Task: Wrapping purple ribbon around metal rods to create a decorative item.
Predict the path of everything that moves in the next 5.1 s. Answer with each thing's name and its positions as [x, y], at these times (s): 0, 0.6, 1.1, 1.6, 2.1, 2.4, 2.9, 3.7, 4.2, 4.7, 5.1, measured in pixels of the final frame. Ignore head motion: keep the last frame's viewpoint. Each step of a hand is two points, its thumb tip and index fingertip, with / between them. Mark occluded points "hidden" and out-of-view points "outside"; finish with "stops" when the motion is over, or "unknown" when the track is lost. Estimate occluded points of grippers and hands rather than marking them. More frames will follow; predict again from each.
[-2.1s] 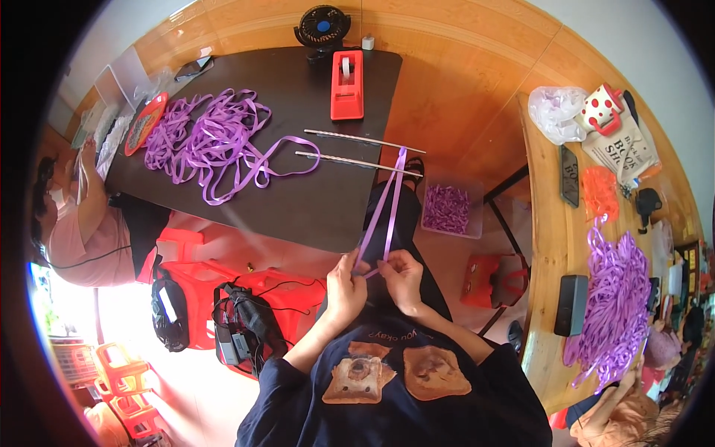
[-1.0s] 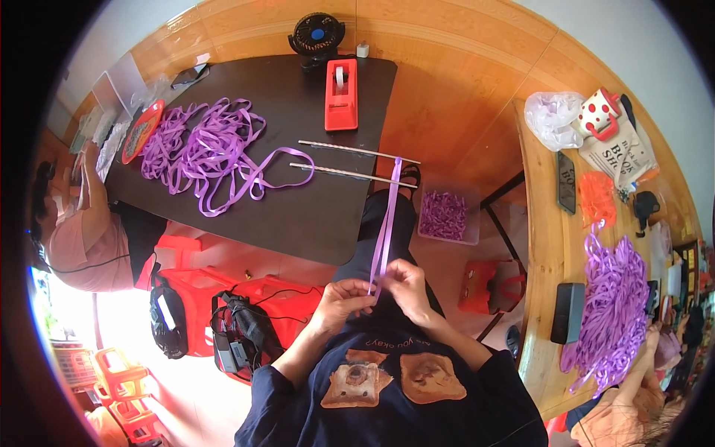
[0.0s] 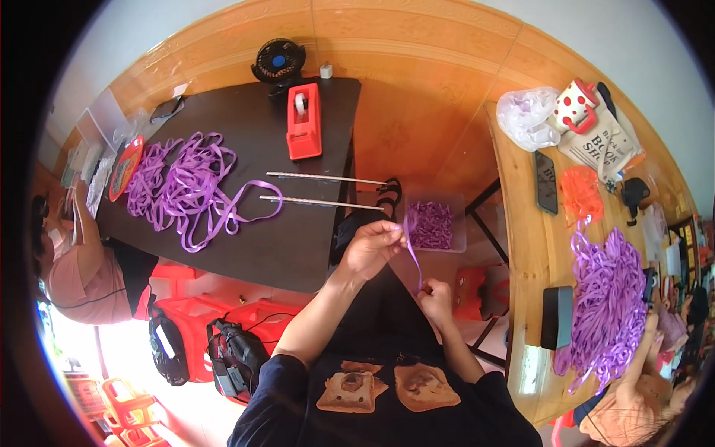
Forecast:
purple ribbon loop: [410, 246] [410, 266] [407, 284] [398, 284] [398, 283] [394, 265] [375, 196] [372, 233] [362, 248] [363, 246] [364, 240]
left hand: [395, 233]/[398, 232] [398, 259]/[403, 263] [395, 287]/[399, 294] [384, 301]/[393, 293] [383, 288]/[390, 290] [385, 270]/[390, 271] [374, 210]/[377, 204] [372, 265]/[376, 262] [352, 288]/[354, 284] [347, 302]/[349, 298] [332, 299]/[332, 291]
right hand: [418, 293]/[421, 292] [424, 280]/[430, 257] [411, 288]/[409, 280] [407, 296]/[404, 292] [417, 275]/[415, 268] [412, 243]/[408, 236] [383, 173]/[375, 165] [379, 251]/[376, 247] [367, 294]/[365, 295] [370, 293]/[371, 294] [378, 281]/[381, 283]

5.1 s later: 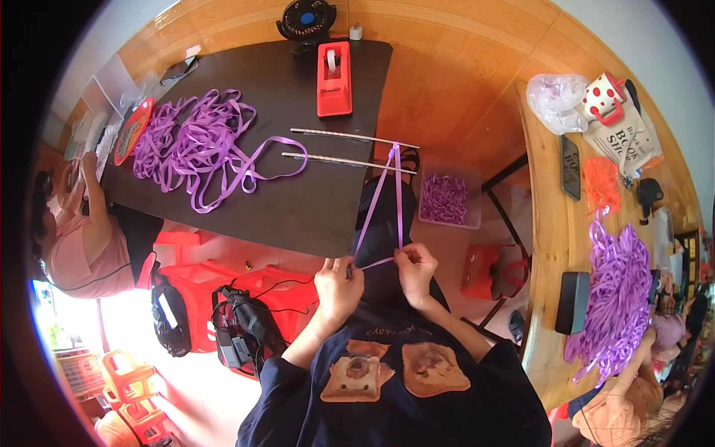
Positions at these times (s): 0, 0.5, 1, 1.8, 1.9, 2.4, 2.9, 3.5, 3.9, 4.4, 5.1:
purple ribbon loop: [387, 207] [389, 205] [386, 208] [388, 212] [388, 216] [401, 214] [398, 214] [396, 220] [396, 219] [397, 180] [397, 170]
left hand: [350, 267]/[350, 259] [342, 254]/[341, 257] [353, 274]/[359, 258] [377, 282]/[379, 279] [385, 279]/[386, 277] [406, 211]/[406, 209] [402, 188]/[404, 190] [401, 194]/[400, 193] [404, 178]/[408, 173] [397, 176]/[403, 174] [398, 178]/[404, 178]
right hand: [397, 251]/[400, 253] [391, 260]/[394, 259] [397, 253]/[400, 253] [375, 290]/[377, 287] [374, 291]/[376, 289] [395, 284]/[396, 281] [392, 284]/[393, 276] [381, 298]/[386, 298] [380, 299]/[383, 298] [440, 189]/[436, 187] [398, 147]/[395, 157]

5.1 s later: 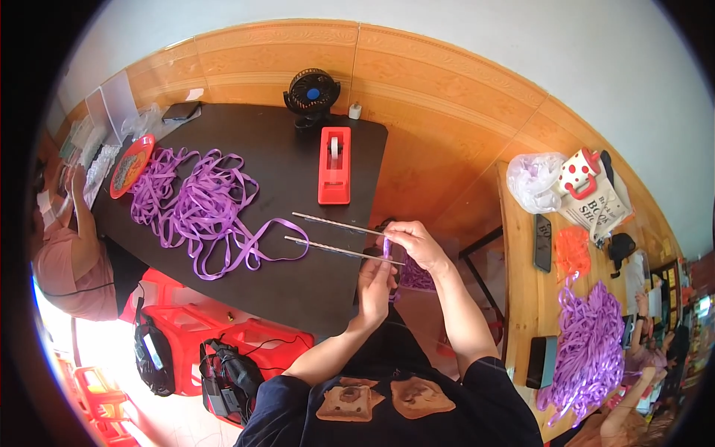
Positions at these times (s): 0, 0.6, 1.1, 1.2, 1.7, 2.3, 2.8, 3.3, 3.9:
purple ribbon loop: [387, 255] [386, 261] [385, 272] [383, 241] [387, 222] [384, 253] [381, 263] stops
left hand: [387, 262]/[392, 262] [385, 283]/[391, 286] [375, 301]/[384, 288] [347, 316]/[338, 263] [386, 284]/[388, 275] [386, 251]/[391, 247] [377, 281]/[387, 278] [380, 285]/[389, 282] [375, 305]/[381, 306]
right hand: [389, 234]/[385, 242] [390, 281]/[388, 269] [390, 265]/[390, 260] [393, 238]/[396, 242] [385, 213]/[384, 221] [384, 256]/[381, 261] [379, 306]/[382, 283] [375, 326]/[377, 317] [383, 327]/[383, 312]

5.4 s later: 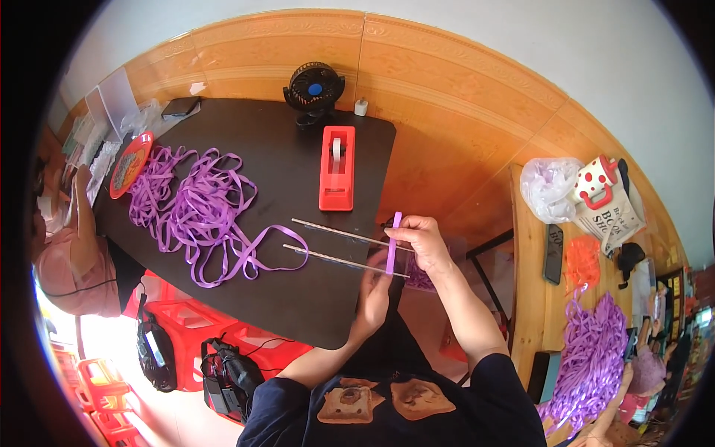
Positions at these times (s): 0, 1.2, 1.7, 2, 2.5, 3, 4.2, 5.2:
left hand: [391, 270]/[390, 255] [380, 252]/[385, 243] [371, 268]/[388, 272] [370, 260]/[387, 267] [375, 258]/[388, 269] [371, 258]/[388, 264] [372, 258]/[391, 267] [382, 261]/[398, 264]
right hand: [390, 232]/[396, 236] [384, 270]/[386, 260] [378, 295]/[381, 276] [380, 294]/[381, 274] [379, 299]/[381, 277] [390, 296]/[388, 283] [409, 280]/[405, 279] [337, 185]/[341, 193]

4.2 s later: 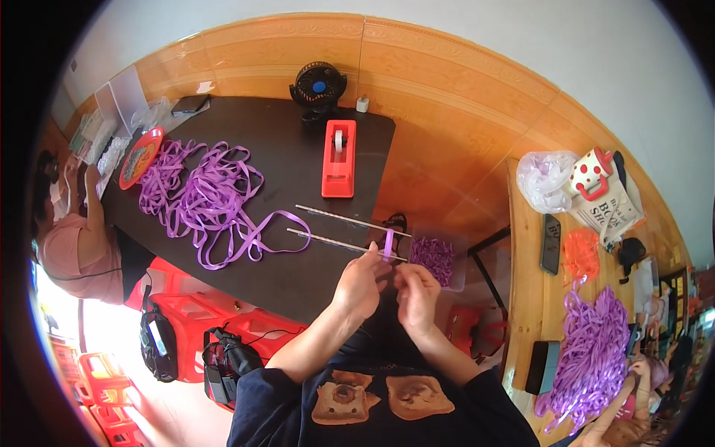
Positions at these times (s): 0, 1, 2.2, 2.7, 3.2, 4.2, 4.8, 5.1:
right hand: [408, 266]/[404, 265] [339, 174]/[344, 182] [398, 246]/[400, 248] [393, 242]/[395, 245] [391, 238]/[404, 247] [406, 241]/[398, 243] [385, 245]/[379, 244] [383, 245]/[378, 243]

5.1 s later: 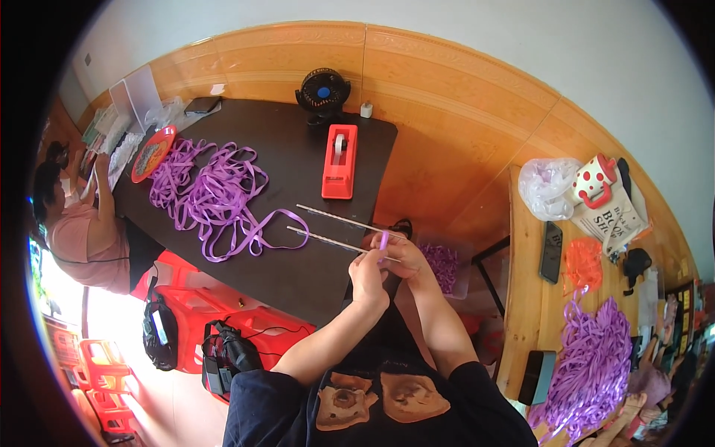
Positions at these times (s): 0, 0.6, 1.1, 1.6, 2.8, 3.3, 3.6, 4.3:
left hand: [377, 251]/[379, 250] [385, 256]/[386, 255] [384, 255]/[386, 253] [379, 255]/[382, 254] [375, 253]/[379, 252] [377, 236]/[383, 249] [386, 241]/[387, 251] [385, 260]/[386, 257]
right hand: [379, 247]/[375, 245] [383, 241]/[376, 227] [394, 249]/[386, 223] [418, 221]/[381, 216] [390, 243]/[380, 221] [413, 242]/[398, 229] [415, 242]/[399, 229] [387, 238]/[377, 226]

